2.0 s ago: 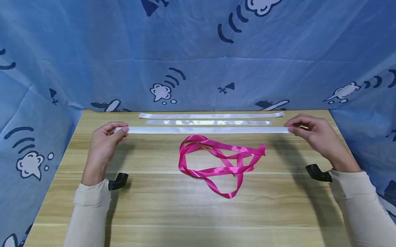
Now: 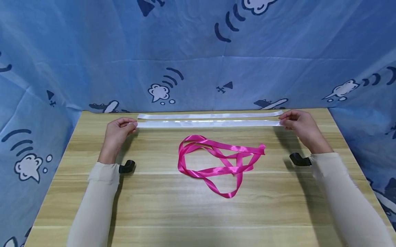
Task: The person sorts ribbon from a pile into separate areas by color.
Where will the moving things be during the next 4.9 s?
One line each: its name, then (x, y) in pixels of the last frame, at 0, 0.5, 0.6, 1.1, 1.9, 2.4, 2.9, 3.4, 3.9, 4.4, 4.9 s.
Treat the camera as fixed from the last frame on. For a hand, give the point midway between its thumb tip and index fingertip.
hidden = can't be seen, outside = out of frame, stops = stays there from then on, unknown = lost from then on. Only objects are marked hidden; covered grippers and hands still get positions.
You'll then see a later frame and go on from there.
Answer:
white satin ribbon: (207, 123) (207, 127) (207, 128) (205, 130) (205, 127) (200, 131) stops
left hand: (143, 123) (144, 125) (145, 125) (146, 125) (144, 125) (138, 125) (142, 123) (166, 129) (188, 135) (197, 137) (199, 138)
right hand: (286, 119) (280, 124) (279, 124) (278, 125) (282, 124) (288, 121) (275, 118) (247, 121) (221, 131) (208, 134) (204, 139)

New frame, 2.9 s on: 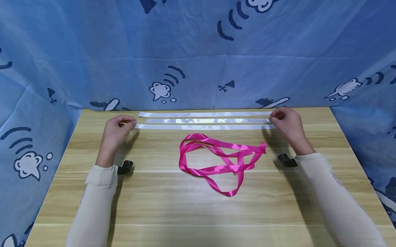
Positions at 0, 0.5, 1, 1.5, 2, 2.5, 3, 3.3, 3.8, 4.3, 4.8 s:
pink satin ribbon: (197, 136) (197, 136) (197, 136) (197, 136) (196, 138) (197, 138) (200, 136) (202, 136) (205, 137) (208, 139) (209, 139)
left hand: (143, 122) (168, 128) (189, 134) (198, 136) (201, 137) (202, 139) (196, 138) (192, 140) (184, 140) (174, 143) (163, 142)
right hand: (277, 118) (249, 120) (223, 130) (209, 133) (205, 137) (207, 138) (217, 133) (224, 133) (239, 132) (256, 133) (270, 132)

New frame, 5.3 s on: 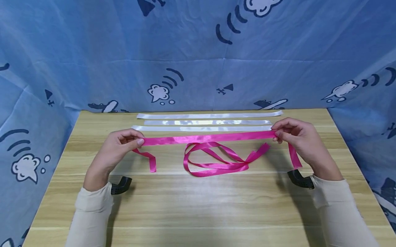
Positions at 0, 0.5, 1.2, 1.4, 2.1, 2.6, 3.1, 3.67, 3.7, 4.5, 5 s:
left hand: (152, 141) (137, 140) (115, 136) (109, 137) (99, 136) (99, 136) (103, 135) (111, 132) (112, 132) (122, 131) (124, 131)
right hand: (279, 131) (292, 129) (303, 128) (308, 128) (316, 128) (317, 128) (311, 127) (306, 127) (306, 127) (302, 129) (303, 130)

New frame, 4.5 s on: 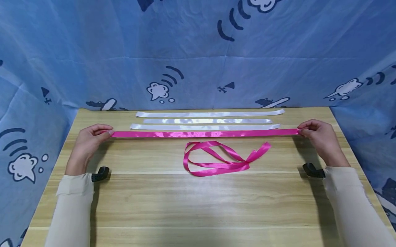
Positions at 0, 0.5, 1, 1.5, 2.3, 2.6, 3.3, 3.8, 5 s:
left hand: (121, 130) (123, 130) (124, 130) (126, 130) (117, 130) (123, 132) (147, 135) (167, 139) (193, 146)
right hand: (304, 128) (305, 129) (305, 129) (306, 129) (309, 128) (309, 124) (273, 119) (236, 125) (197, 142)

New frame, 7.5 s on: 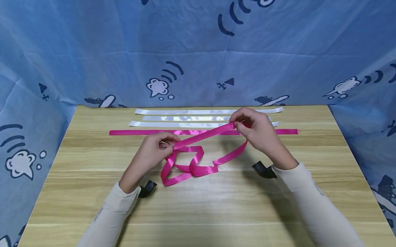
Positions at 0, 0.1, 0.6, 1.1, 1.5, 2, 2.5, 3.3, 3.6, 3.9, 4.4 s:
pink satin ribbon: (204, 136) (205, 134) (211, 131) (214, 129) (213, 129) (210, 127) (205, 130) (202, 135) (202, 136) (204, 138) (206, 140)
left hand: (184, 145) (182, 143) (175, 139) (163, 135) (151, 132) (136, 129) (122, 129) (114, 131) (117, 134) (120, 135) (128, 136)
right hand: (238, 123) (241, 122) (259, 118) (272, 117) (282, 117) (293, 117) (299, 119) (300, 127) (298, 131) (297, 133) (298, 135)

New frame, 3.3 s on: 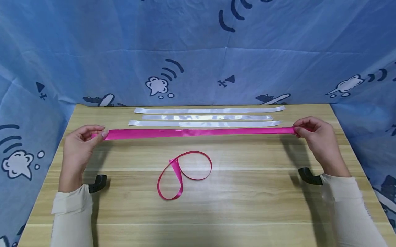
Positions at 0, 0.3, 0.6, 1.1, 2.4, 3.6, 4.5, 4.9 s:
left hand: (113, 130) (116, 133) (119, 134) (128, 135) (124, 131) (177, 156) (185, 160) (184, 158)
right hand: (302, 126) (300, 130) (299, 132) (300, 134) (309, 132) (215, 147) (194, 157) (194, 155)

